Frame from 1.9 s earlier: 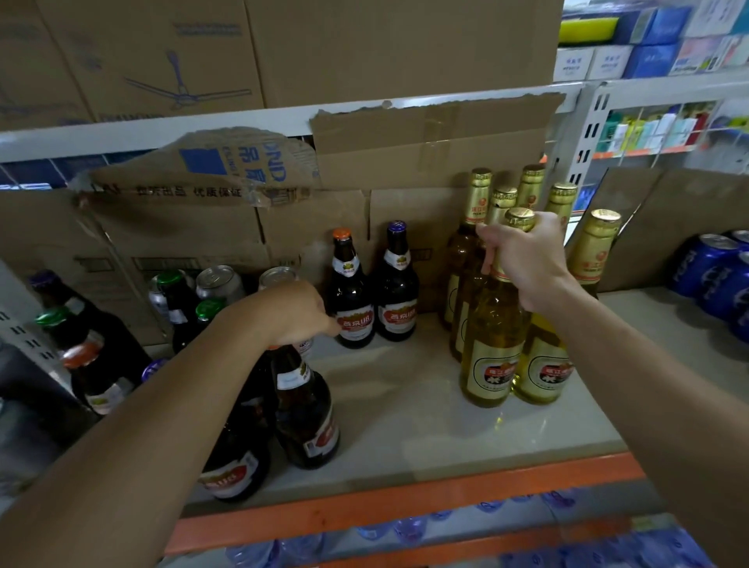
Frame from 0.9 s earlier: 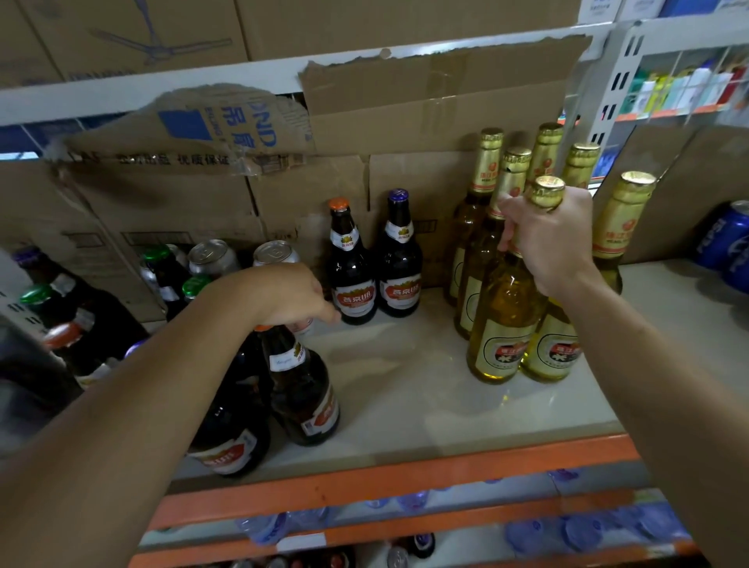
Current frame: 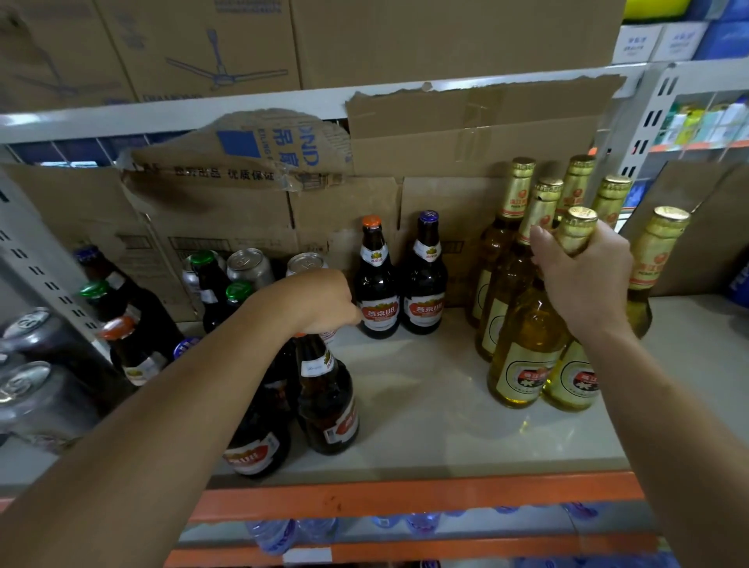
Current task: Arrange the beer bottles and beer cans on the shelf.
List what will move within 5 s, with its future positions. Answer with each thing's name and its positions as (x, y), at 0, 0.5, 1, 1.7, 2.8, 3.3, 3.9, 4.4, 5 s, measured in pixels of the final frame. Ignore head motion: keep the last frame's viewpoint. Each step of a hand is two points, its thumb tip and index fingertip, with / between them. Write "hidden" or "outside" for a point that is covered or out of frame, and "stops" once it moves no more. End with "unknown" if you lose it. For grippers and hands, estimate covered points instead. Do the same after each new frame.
brown beer bottle with orange cap: (325, 398) (325, 398) (325, 398) (325, 398) (325, 398) (312, 406) (344, 365) (355, 323) (363, 353)
left hand: (349, 314)/(332, 319) (356, 303)/(332, 312) (325, 270)/(294, 295) (298, 295)/(280, 336) (232, 317)/(209, 353) (239, 316)/(215, 351) (260, 344)/(242, 363) (353, 422)/(339, 352) (345, 440)/(359, 407)
right hand: (537, 225)/(540, 233) (527, 281)/(539, 287) (441, 336)/(448, 342) (376, 353)/(370, 355) (354, 353)/(342, 351) (275, 360)/(279, 354) (340, 279)/(338, 288) (363, 201)/(374, 218) (347, 229)/(348, 247)

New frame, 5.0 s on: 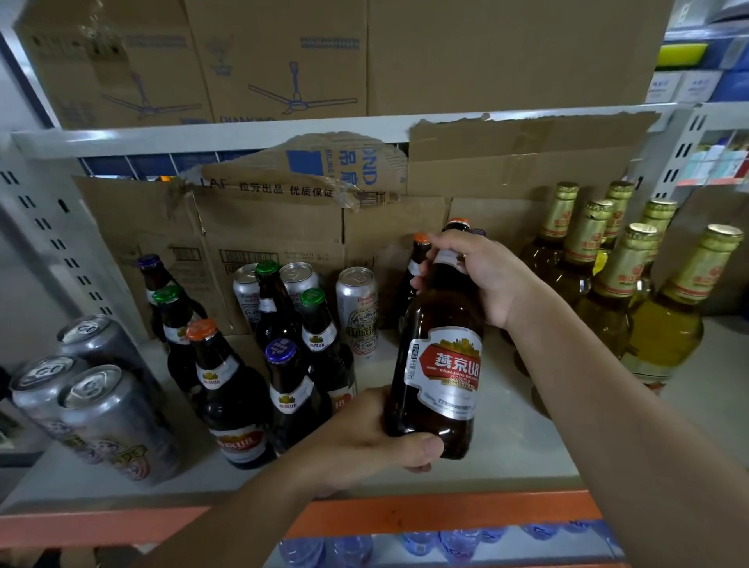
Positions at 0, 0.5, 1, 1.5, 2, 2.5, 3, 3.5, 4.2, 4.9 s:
brown beer bottle with orange cap: (442, 357) (453, 358) (443, 339) (424, 332) (424, 329) (424, 331) (422, 331) (427, 333) (419, 332) (419, 332)
left hand: (439, 440)/(449, 408) (453, 441)/(429, 409) (427, 442)/(414, 406) (422, 452)/(407, 448) (422, 392)/(397, 370) (422, 394)/(404, 382) (420, 397)/(403, 383) (417, 403)/(401, 387) (390, 486)/(376, 512) (315, 494)/(291, 472)
right hand: (422, 240)/(424, 257) (446, 266)/(443, 278) (431, 272)/(434, 285) (413, 272)/(423, 277) (411, 271)/(423, 280) (412, 270)/(422, 277) (410, 274)/(420, 279) (405, 272)/(417, 275) (441, 346)/(441, 366) (277, 380)/(282, 366)

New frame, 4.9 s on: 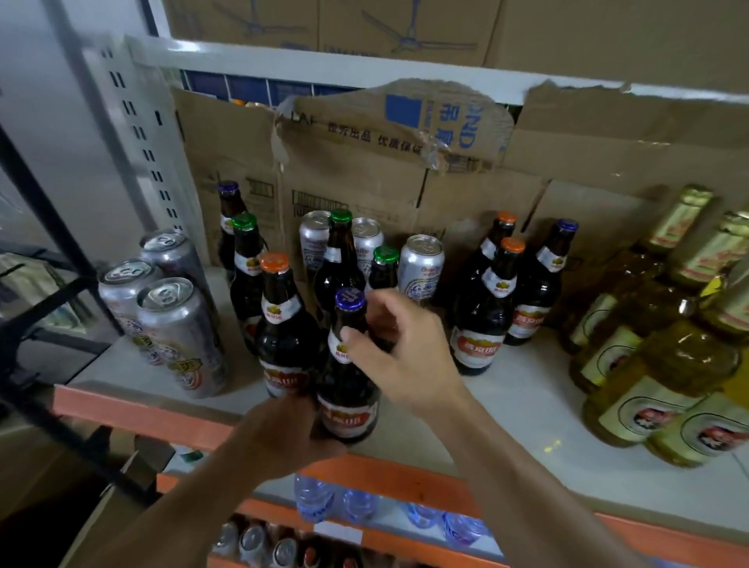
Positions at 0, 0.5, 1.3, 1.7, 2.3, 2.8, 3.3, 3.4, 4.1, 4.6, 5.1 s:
brown beer bottle with blue cap: (346, 377) (347, 381) (358, 368) (395, 341) (420, 341) (441, 340) (529, 365) (539, 371) (570, 339) (557, 327) (552, 326)
left hand: (346, 445)/(324, 419) (349, 447)/(325, 406) (348, 469)/(339, 395) (360, 444)/(365, 373) (374, 424)/(376, 382) (391, 424)/(377, 367) (489, 458)/(478, 372) (503, 455)/(493, 380) (448, 401)/(433, 408) (448, 400)/(433, 406) (442, 402)/(434, 409)
right hand: (342, 329)/(348, 316) (316, 317)/(330, 330) (376, 264)/(361, 298) (456, 222)/(434, 250) (496, 248)/(486, 253) (520, 262)/(498, 266) (572, 271)/(571, 275) (578, 278)/(579, 280) (578, 266)/(573, 271) (557, 259)/(558, 260) (550, 256)/(550, 260)

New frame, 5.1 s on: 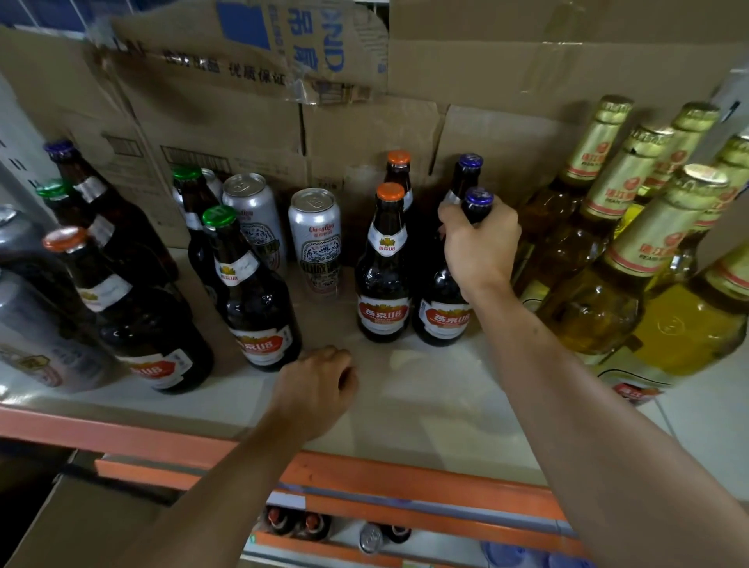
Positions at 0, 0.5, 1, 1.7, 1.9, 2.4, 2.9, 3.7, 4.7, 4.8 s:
brown beer bottle with blue cap: (449, 285) (450, 284) (447, 290) (434, 292) (425, 275) stops
brown beer bottle with orange cap: (135, 322) (135, 322) (135, 322) (135, 322) (135, 322) (135, 322) (135, 322) (135, 322) (136, 333) (145, 335)
left hand: (349, 375)/(339, 383) (348, 377)/(337, 383) (354, 369)/(341, 378) (292, 403)/(276, 410) (251, 406)/(230, 416) (229, 414)/(207, 425) (227, 416)/(211, 432) (133, 406)/(103, 423) (145, 402)/(116, 422) (144, 402)/(112, 422)
right hand: (448, 203)/(449, 206) (445, 198)/(447, 210) (447, 198)/(449, 212) (442, 202)/(465, 211) (453, 236)/(476, 221) (413, 291)/(445, 265) (325, 319)/(315, 312) (201, 286)/(177, 280) (89, 257)/(88, 282) (102, 262)/(113, 284)

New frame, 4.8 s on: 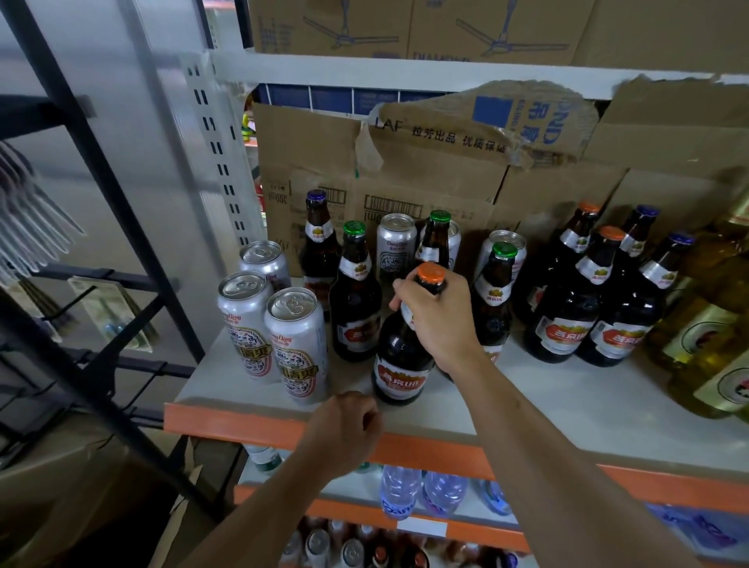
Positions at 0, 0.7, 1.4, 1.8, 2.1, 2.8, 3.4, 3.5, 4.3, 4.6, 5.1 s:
brown beer bottle with orange cap: (406, 347) (471, 322) (472, 326) (473, 330) (469, 330) (494, 337) (558, 375) (578, 383) (642, 365) (641, 366) (644, 359)
left hand: (377, 410)/(363, 427) (450, 431)/(422, 330) (447, 415)/(432, 336) (459, 432)/(457, 374) (454, 413)/(450, 378) (481, 445)/(454, 367) (559, 467)/(522, 370) (584, 483)/(544, 378) (608, 442)/(588, 373) (606, 444)/(580, 365) (610, 440)/(585, 381)
right hand: (399, 284)/(402, 302) (516, 221)/(518, 231) (526, 228)/(520, 232) (518, 220)/(506, 239) (506, 219)/(491, 233) (533, 249)/(525, 255) (591, 289)/(585, 296) (613, 294)/(598, 302) (676, 299)/(684, 303) (680, 303)/(678, 305) (669, 274)/(663, 278)

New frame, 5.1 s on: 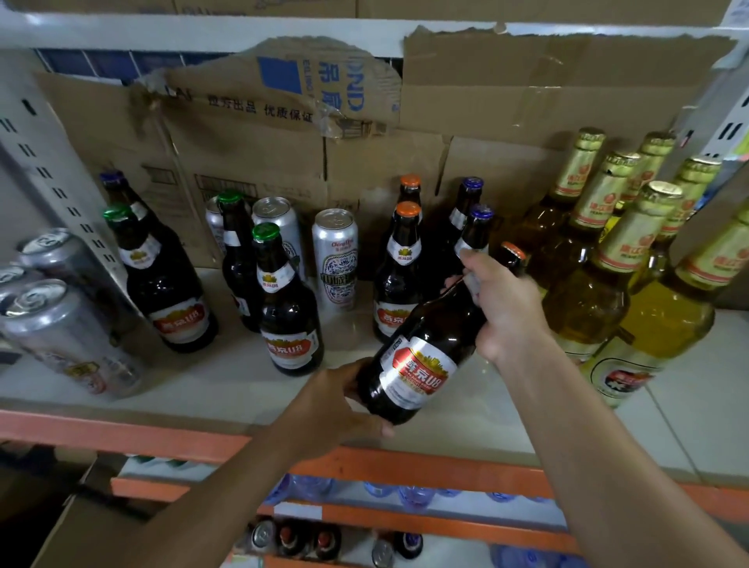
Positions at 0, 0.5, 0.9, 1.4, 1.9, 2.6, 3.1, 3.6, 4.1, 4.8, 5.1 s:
brown beer bottle with orange cap: (433, 345) (422, 340) (394, 336) (391, 331) (392, 330) (361, 330) stops
left hand: (394, 430)/(392, 368) (412, 421)/(398, 372) (395, 406)/(385, 363) (392, 398)/(379, 356) (393, 398)/(381, 355) (298, 393)/(296, 404) (210, 379)/(201, 388) (144, 403)/(141, 408) (199, 380)/(195, 393) (237, 358)/(233, 369) (228, 363)/(222, 380)
right hand: (453, 254)/(458, 258) (415, 271)/(424, 288) (374, 262)/(391, 286) (370, 260)/(391, 281) (370, 258)/(389, 272) (390, 243)/(420, 238) (292, 236)/(304, 241) (159, 288)/(154, 298) (272, 305)/(259, 315) (295, 278)/(291, 268) (249, 250)/(256, 243)

